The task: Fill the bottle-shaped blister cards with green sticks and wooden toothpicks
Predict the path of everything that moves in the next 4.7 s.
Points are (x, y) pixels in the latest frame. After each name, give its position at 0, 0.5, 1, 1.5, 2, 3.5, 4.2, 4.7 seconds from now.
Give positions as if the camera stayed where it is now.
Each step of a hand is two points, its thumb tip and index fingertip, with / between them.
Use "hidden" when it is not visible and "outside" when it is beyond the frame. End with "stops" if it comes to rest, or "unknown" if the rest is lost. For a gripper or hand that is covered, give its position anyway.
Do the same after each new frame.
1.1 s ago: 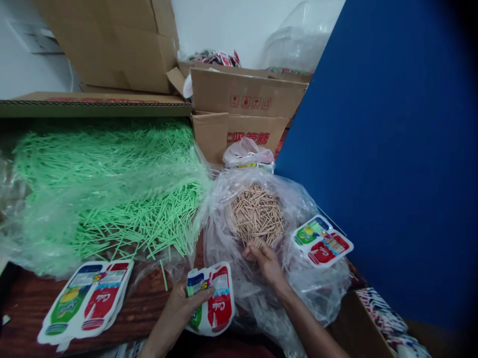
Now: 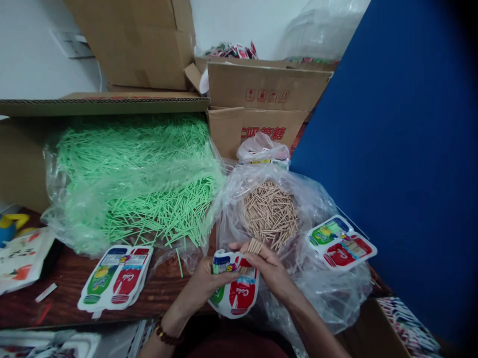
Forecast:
bottle-shaped cola blister card: (235, 283) (234, 270) (229, 263) (229, 272) (226, 299) outside outside outside
bunch of wooden toothpicks: (252, 253) (243, 258) (242, 251) (243, 257) (242, 280) outside outside outside
left hand: (240, 275)/(239, 270) (238, 263)/(236, 262) (233, 257)/(231, 255) (234, 269)/(233, 263) (235, 295)/(231, 282) outside outside outside
right hand: (248, 252)/(244, 247) (248, 256)/(237, 239) (238, 264)/(235, 248) (241, 271)/(237, 253) (242, 299)/(240, 282) outside outside outside

